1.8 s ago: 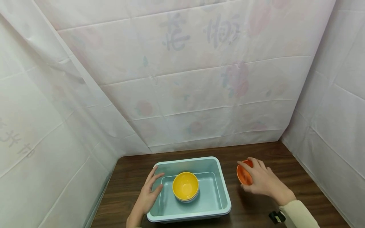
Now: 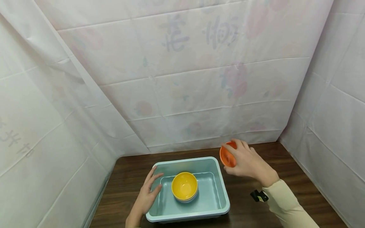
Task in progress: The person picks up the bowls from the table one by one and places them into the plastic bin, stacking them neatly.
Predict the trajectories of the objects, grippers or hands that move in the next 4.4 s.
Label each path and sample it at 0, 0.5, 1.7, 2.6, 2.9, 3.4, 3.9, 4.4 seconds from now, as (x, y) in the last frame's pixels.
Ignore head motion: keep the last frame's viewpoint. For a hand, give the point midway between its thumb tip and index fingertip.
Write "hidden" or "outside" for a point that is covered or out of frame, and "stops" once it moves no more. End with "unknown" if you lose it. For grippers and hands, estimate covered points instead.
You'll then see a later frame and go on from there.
small orange bowl: (230, 155) (221, 153) (204, 157) (192, 167) (188, 173) (185, 177) (183, 182) (183, 184)
right hand: (219, 156) (209, 155) (192, 160) (180, 172) (177, 178) (173, 183) (172, 188) (171, 190)

